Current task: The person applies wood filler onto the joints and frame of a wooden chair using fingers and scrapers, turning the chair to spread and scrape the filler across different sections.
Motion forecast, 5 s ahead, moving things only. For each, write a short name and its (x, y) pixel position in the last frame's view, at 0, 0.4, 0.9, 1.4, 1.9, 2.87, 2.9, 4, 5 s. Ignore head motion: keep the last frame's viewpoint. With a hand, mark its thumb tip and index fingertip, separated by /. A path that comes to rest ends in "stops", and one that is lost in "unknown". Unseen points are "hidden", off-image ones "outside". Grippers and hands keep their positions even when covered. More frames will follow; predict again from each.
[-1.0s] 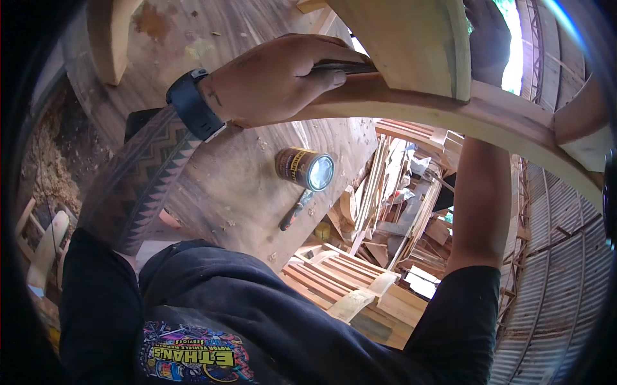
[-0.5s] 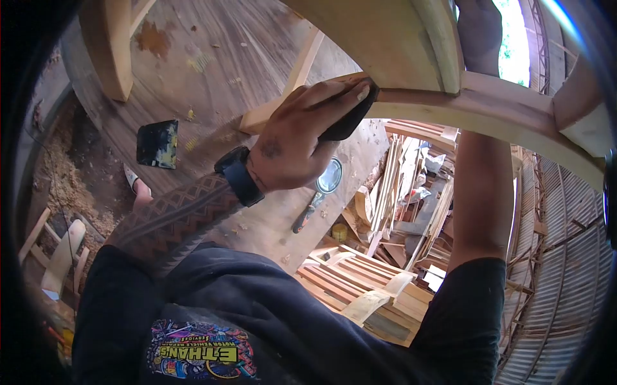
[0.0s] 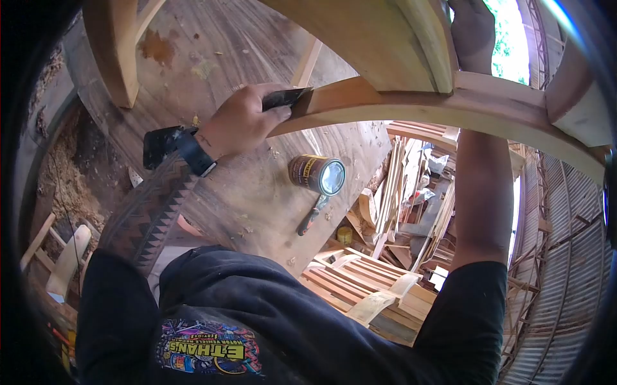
black flat scraper: (285, 98) (331, 84) (328, 81) (283, 102) (260, 133) (227, 124) (229, 126) (235, 116) (284, 176)
left hand: (284, 106)/(290, 94) (323, 98)/(337, 85) (321, 91)/(334, 77) (279, 113)/(292, 94) (262, 137)/(273, 115) (228, 122)/(231, 121) (229, 127)/(232, 124) (239, 126)/(244, 122) (284, 172)/(291, 150)

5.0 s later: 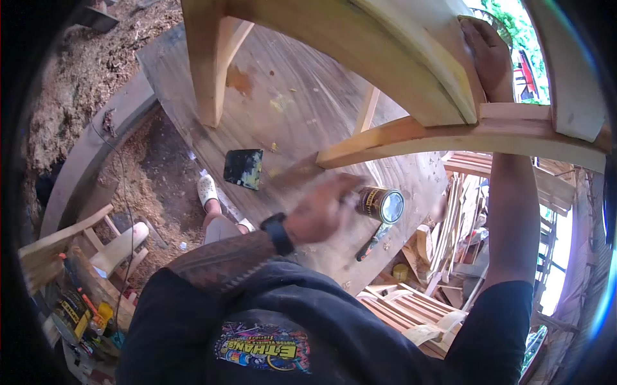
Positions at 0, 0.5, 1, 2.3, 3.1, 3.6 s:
black flat scraper: (351, 195) (334, 148) (337, 160) (336, 141) (410, 156) (421, 159)
left hand: (351, 192)/(358, 175) (336, 157)/(340, 150) (342, 166)/(341, 156) (348, 151)/(356, 139) (397, 154)/(428, 142) (403, 182)/(433, 166)

